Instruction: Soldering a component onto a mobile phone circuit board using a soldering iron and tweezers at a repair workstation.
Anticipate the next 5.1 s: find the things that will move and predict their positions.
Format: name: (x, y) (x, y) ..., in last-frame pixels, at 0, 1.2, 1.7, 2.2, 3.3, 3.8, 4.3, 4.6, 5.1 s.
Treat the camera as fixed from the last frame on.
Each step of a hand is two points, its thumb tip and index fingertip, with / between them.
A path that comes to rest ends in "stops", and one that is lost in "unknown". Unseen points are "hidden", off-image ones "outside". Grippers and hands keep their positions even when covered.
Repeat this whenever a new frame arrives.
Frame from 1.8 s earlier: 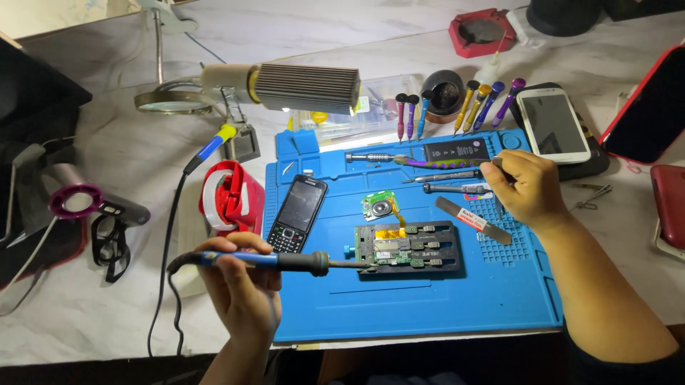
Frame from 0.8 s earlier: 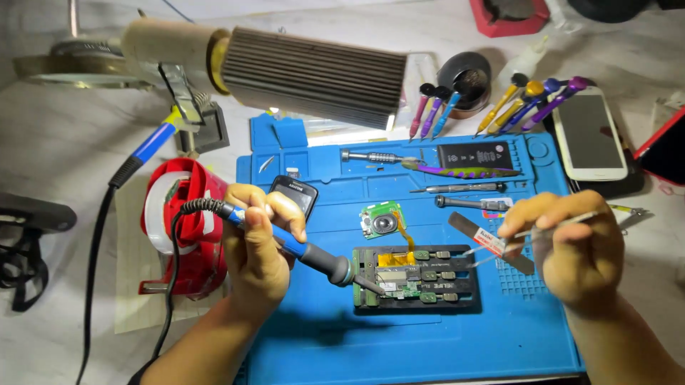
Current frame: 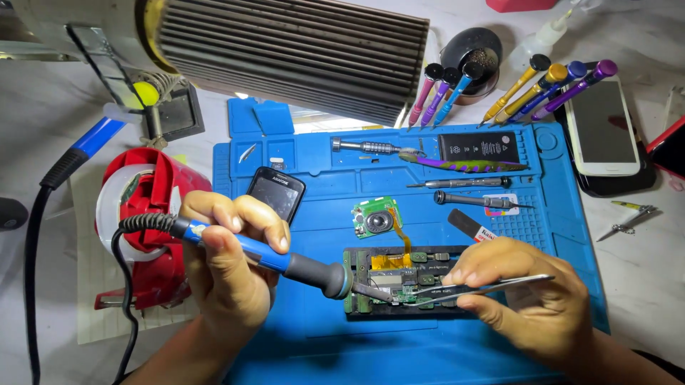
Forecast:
blue and grey soldering iron: (280, 263) (285, 271) (276, 267) (274, 270) (274, 270) (273, 269) (272, 271) (271, 271) (263, 271)
curved metal tweezers: (476, 290) (467, 285) (446, 277) (444, 279) (447, 281) (446, 280) (447, 281) (449, 282) (431, 292)
left hand: (215, 228)/(233, 229) (225, 255)/(241, 242) (220, 253)/(233, 244) (234, 250)/(246, 245) (247, 253)/(254, 248) (247, 253)/(254, 248) (244, 254)/(251, 248) (241, 253)/(249, 249) (222, 257)/(232, 247)
right hand: (462, 308)/(472, 283) (456, 298)/(464, 277) (439, 288)/(448, 272) (445, 285)/(447, 270) (444, 288)/(446, 274) (444, 288)/(446, 274) (445, 288)/(448, 274) (446, 289)/(449, 275) (424, 302)/(435, 287)

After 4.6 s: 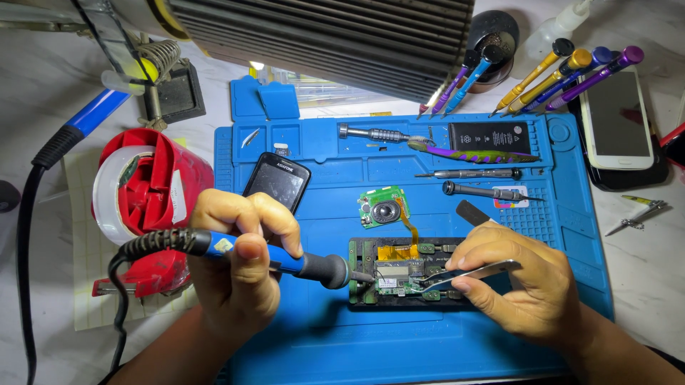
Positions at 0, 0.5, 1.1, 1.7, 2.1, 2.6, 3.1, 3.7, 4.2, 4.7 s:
blue and grey soldering iron: (281, 260) (273, 260) (269, 265) (272, 263) (271, 264) (272, 263) (279, 270) (283, 271) (272, 271) (286, 260)
curved metal tweezers: (460, 275) (441, 284) (436, 281) (435, 282) (436, 277) (438, 278) (439, 274) (440, 274) (446, 270) (501, 195)
left hand: (251, 240)/(256, 236) (231, 244)/(239, 234) (234, 250)/(243, 239) (235, 245)/(244, 236) (229, 247)/(240, 236) (237, 246)/(246, 236) (251, 253)/(257, 246) (258, 259)/(262, 250) (243, 259)/(248, 249) (239, 240)/(251, 233)
right hand: (457, 281)/(460, 267) (433, 294)/(446, 280) (429, 286)/(442, 279) (429, 284)/(442, 276) (432, 281)/(446, 273) (433, 282)/(447, 274) (434, 278)/(447, 271) (434, 276)/(448, 271) (446, 275)/(459, 267) (495, 190)/(510, 192)

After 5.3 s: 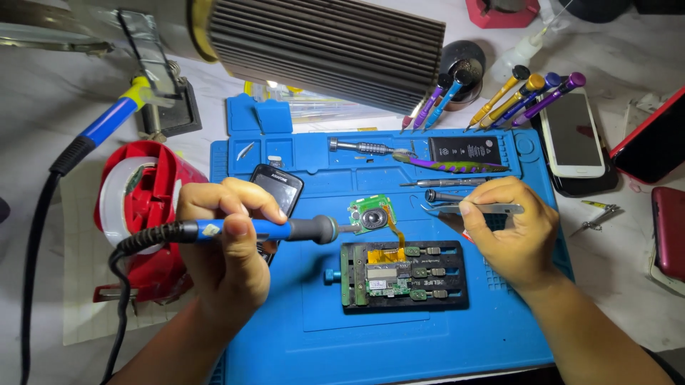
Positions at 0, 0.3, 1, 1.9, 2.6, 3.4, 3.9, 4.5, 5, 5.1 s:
blue and grey soldering iron: (276, 230) (256, 219) (262, 216) (276, 218) (276, 218) (277, 218) (278, 218) (276, 222) stops
curved metal tweezers: (471, 209) (454, 201) (394, 193) (395, 195) (395, 196) (395, 196) (396, 196) (395, 197) (417, 187) (424, 184)
left hand: (233, 217)/(239, 219) (221, 208)/(228, 212) (238, 203)/(242, 212) (244, 202)/(248, 210) (247, 203)/(250, 211) (249, 206)/(251, 211) (252, 209)/(252, 214) (249, 211)/(253, 215) (238, 220)/(243, 220) (238, 220)/(243, 219)
right hand: (464, 201)/(478, 203) (442, 198)/(456, 199) (387, 186)/(396, 189) (390, 187)/(400, 192) (390, 188)/(401, 194) (390, 188)/(400, 193) (390, 188)/(400, 193) (391, 188)/(400, 194) (410, 177)/(421, 186) (417, 175)/(427, 183)

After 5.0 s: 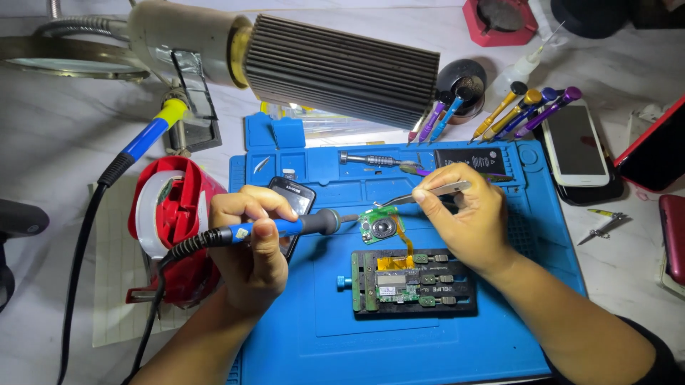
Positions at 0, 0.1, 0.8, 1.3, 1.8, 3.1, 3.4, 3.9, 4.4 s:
blue and grey soldering iron: (291, 227) (292, 226) (302, 221) (301, 220) (303, 219) (300, 227) (293, 231) stops
curved metal tweezers: (424, 195) (430, 192) (449, 195) (446, 197) (442, 197) (418, 222) (408, 235) (405, 234) (402, 235)
right hand: (417, 186)/(427, 193) (424, 183)/(433, 191) (441, 195)/(450, 196) (435, 200)/(443, 199) (433, 202)/(441, 199) (410, 227)/(417, 221) (400, 241)/(406, 231) (395, 242)/(400, 236) (388, 239)/(397, 232)

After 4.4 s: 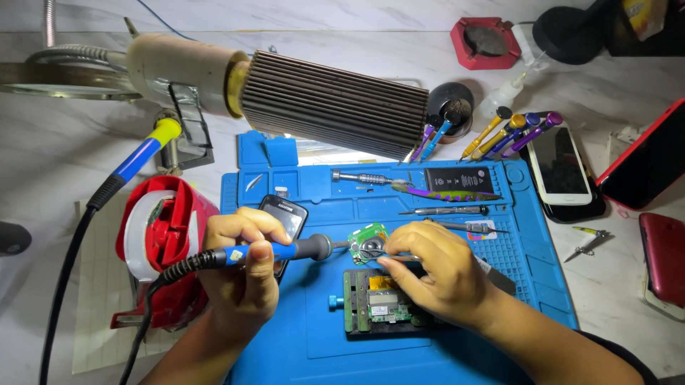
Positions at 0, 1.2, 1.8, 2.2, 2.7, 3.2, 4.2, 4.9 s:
blue and grey soldering iron: (286, 251) (284, 254) (280, 256) (281, 254) (276, 252) (267, 251) (250, 255) (257, 257)
curved metal tweezers: (393, 257) (607, 224) (479, 228) (394, 245) (381, 247) (374, 260) (372, 266) (373, 265)
left hand: (262, 248)/(259, 242) (258, 252)/(245, 249) (245, 261)/(237, 251) (260, 259)/(251, 246) (261, 253)/(257, 245) stops
right hand: (380, 261)/(388, 254) (605, 219)/(616, 236) (468, 231)/(480, 226) (389, 247)/(394, 242) (373, 248)/(379, 244) (363, 256)/(370, 257) (364, 262)/(372, 266) (364, 263)/(373, 265)

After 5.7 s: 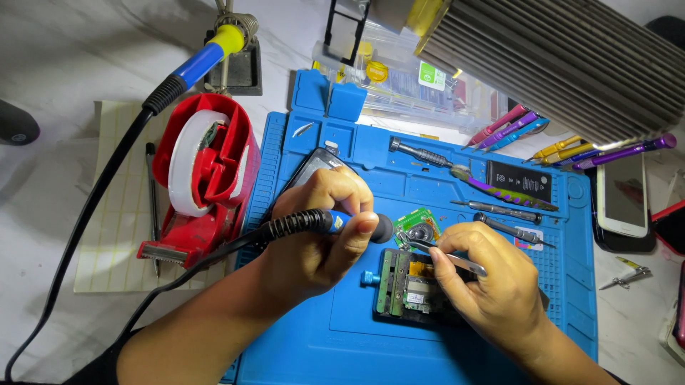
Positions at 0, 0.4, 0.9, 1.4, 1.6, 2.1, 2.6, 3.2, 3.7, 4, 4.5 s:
curved metal tweezers: (444, 256) (444, 256) (445, 256) (444, 255) (444, 256) (444, 256) (441, 253) (446, 207) (449, 209) stops
right hand: (434, 251)/(444, 255) (434, 252)/(443, 255) (436, 251)/(443, 254) (435, 252)/(444, 255) (435, 252)/(442, 256) (435, 252)/(444, 256) (433, 246)/(442, 250) (441, 202)/(449, 196) (450, 208)/(464, 200) (452, 216)/(471, 208) (457, 209)/(475, 200)

